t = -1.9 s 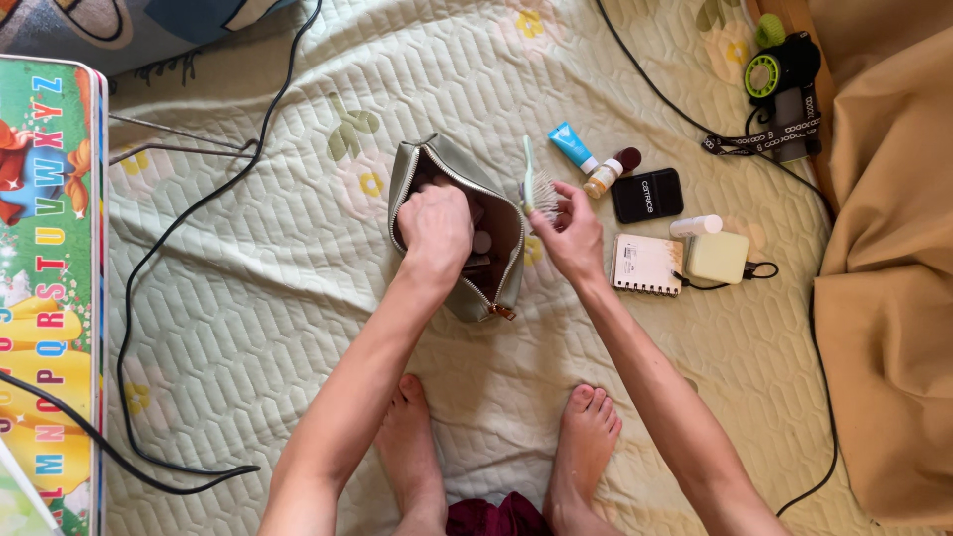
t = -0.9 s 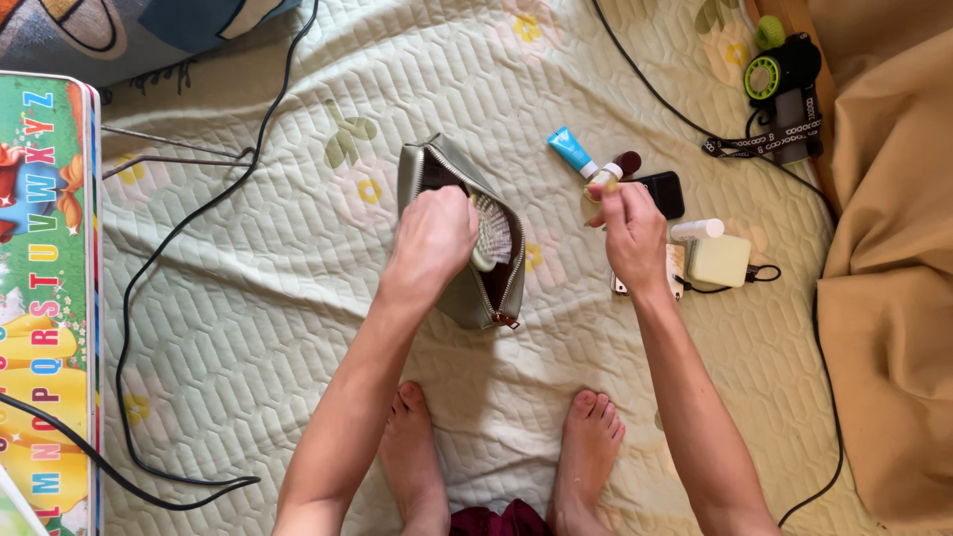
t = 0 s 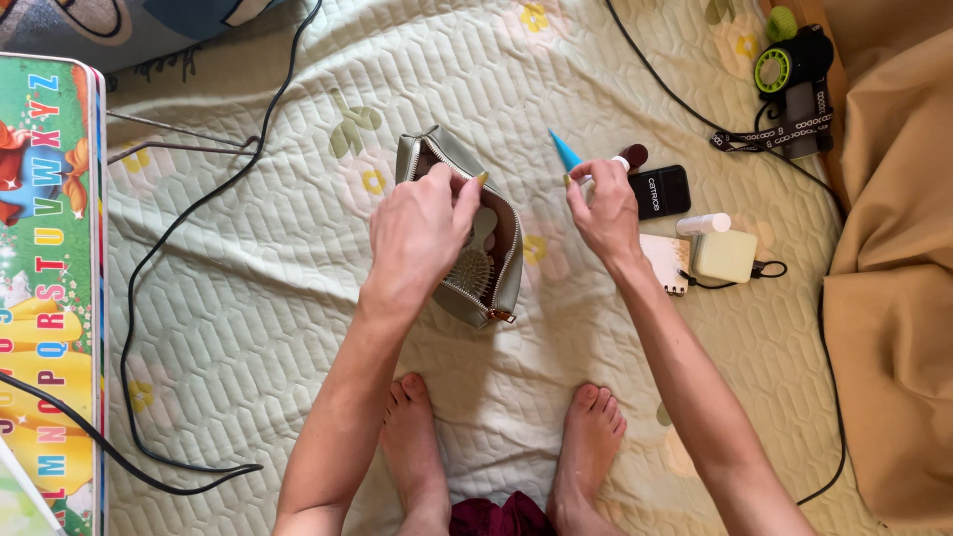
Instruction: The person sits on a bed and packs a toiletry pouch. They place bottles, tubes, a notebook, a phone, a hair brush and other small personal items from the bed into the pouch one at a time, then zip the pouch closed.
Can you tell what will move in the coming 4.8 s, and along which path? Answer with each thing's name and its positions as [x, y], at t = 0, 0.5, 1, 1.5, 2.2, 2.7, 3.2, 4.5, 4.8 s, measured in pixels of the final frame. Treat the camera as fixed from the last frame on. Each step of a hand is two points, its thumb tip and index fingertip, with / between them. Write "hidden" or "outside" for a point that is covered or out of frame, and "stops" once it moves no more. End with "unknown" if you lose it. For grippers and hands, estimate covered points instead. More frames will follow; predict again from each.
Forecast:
blue tube with white cap: [569, 155] [476, 212] hidden hidden [465, 206] stops
small beige bottle with white cap: [616, 167] [616, 167] [606, 173] [523, 210] hidden hidden [484, 208] stops
small dark red bottle: [633, 156] [633, 156] [633, 156] [633, 156] [618, 156] [525, 200] hidden hidden hidden
black Catrice compact: [655, 192] [655, 192] [655, 192] [655, 192] [655, 192] [655, 192] [655, 192] [455, 238] [453, 228]
left hand: [479, 181]/[455, 192] [485, 221]/[472, 195] [452, 224]/[455, 217] [512, 229]/[527, 172] [461, 236]/[452, 208] [519, 238]/[514, 181] [458, 245]/[451, 219] [456, 235]/[438, 215] [434, 213]/[413, 174]
right hand: [568, 178]/[576, 169] [536, 220]/[551, 198] [575, 206]/[589, 171] [524, 230]/[539, 205] [618, 171]/[624, 134] [547, 189]/[536, 186] [590, 210]/[635, 173] [573, 199]/[560, 189] [616, 199]/[603, 195]

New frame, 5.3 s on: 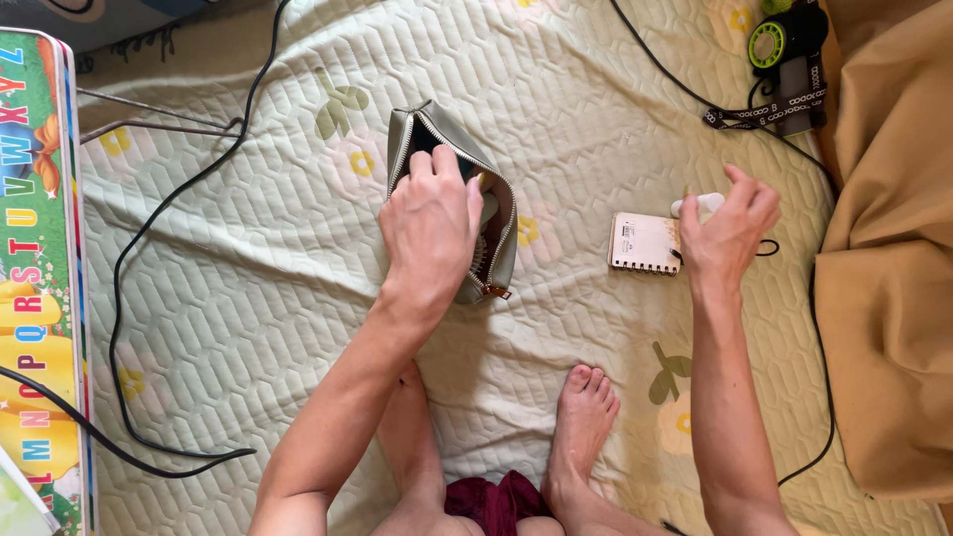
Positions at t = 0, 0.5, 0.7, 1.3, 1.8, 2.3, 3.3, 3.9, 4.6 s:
small white tube: [697, 205] [585, 227] [520, 207] [449, 206] [404, 205] [404, 205] hidden hidden hidden
small spiral notebook: [645, 243] [645, 243] [645, 243] [645, 243] [623, 236] [603, 207] [432, 179] [431, 201] [415, 191]
left hand: [476, 186]/[447, 175] [564, 249]/[563, 191] [513, 230]/[506, 193] [430, 211]/[427, 190] [520, 224]/[515, 198] [531, 229]/[520, 201] [398, 186]/[380, 149] [405, 181]/[375, 146] [508, 207]/[502, 187]
right hand: [698, 201]/[732, 181] [599, 223]/[609, 200] [592, 208]/[594, 187] [639, 205]/[643, 201] [619, 265]/[643, 218] [627, 213]/[607, 189] [465, 195]/[476, 179] [444, 212]/[455, 183] [665, 235]/[724, 213]

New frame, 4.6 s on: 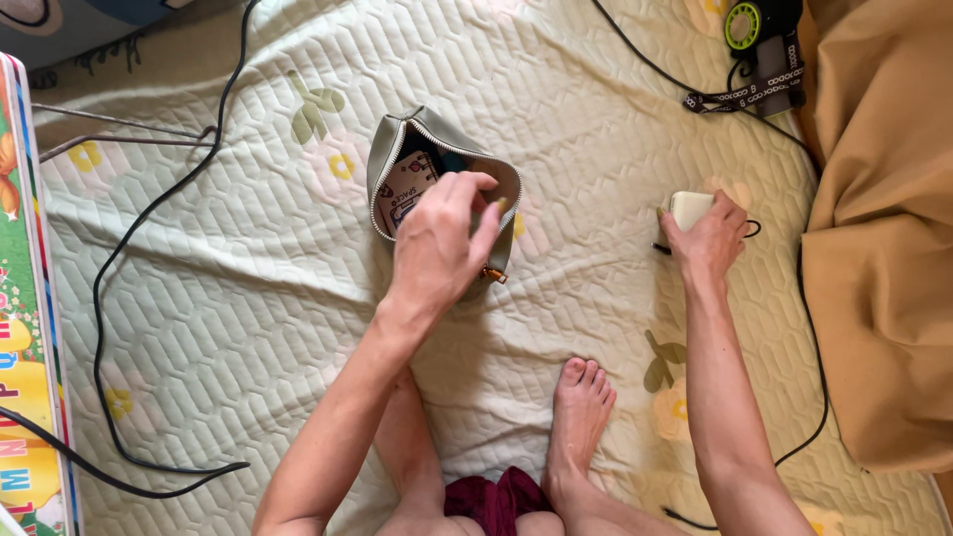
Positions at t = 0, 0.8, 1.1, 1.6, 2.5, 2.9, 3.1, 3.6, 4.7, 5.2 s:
gray-green zippered pouch: [444, 197] [444, 197] [444, 197] [444, 197] [446, 210] [442, 208] [442, 205] [436, 196] [529, 224] [472, 217]
cream power bank with black cable: [695, 214] [473, 217] [449, 216] [407, 169] [429, 166] [429, 166] [429, 166] [429, 166] hidden hidden
left hand: [495, 205]/[488, 184] [481, 208]/[472, 167] [443, 195]/[435, 175] [429, 179]/[400, 151] [466, 237]/[479, 219] [464, 256]/[459, 252] [446, 266]/[435, 267] [485, 292]/[460, 264] [534, 256]/[553, 219] [422, 215]/[418, 172]
right hand: [661, 222]/[721, 196] [507, 223]/[518, 168] [476, 263]/[502, 184] [429, 188]/[439, 168] [535, 279]/[525, 289] [479, 228]/[482, 217] [437, 229]/[434, 213] [511, 266]/[494, 242] [564, 240]/[567, 231] [414, 230]/[439, 203]

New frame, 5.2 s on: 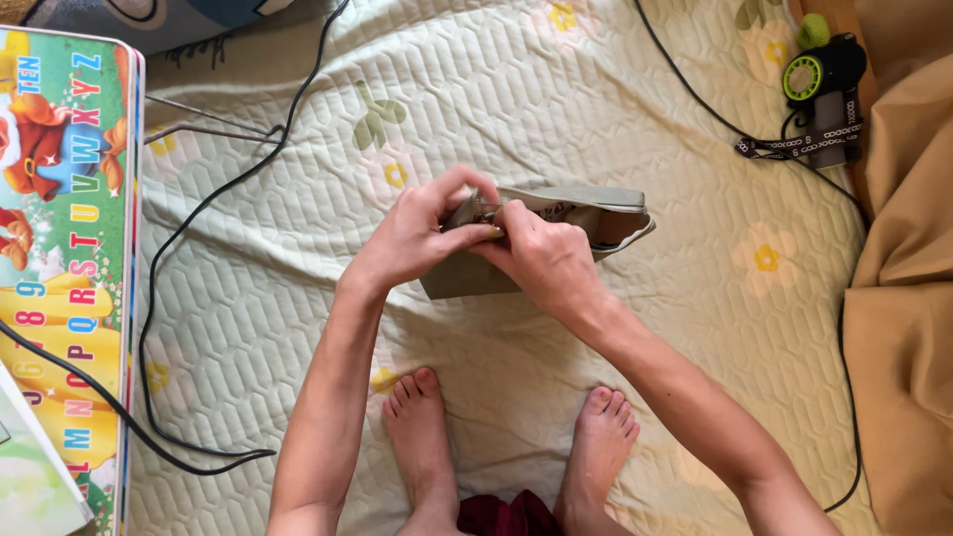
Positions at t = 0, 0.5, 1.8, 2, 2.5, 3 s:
gray-green zippered pouch: [533, 238] [506, 227] [553, 194] [553, 196] [547, 171] [588, 191]
left hand: [491, 232]/[493, 192] [463, 226]/[436, 196] [464, 157]/[453, 137] [473, 200]/[447, 190] [566, 160]/[501, 144] [511, 236]/[521, 213]
right hand: [477, 245]/[505, 222] [480, 206]/[495, 230] [690, 217]/[682, 235] [696, 207]/[685, 208] [590, 240]/[592, 223] [587, 270]/[608, 247]

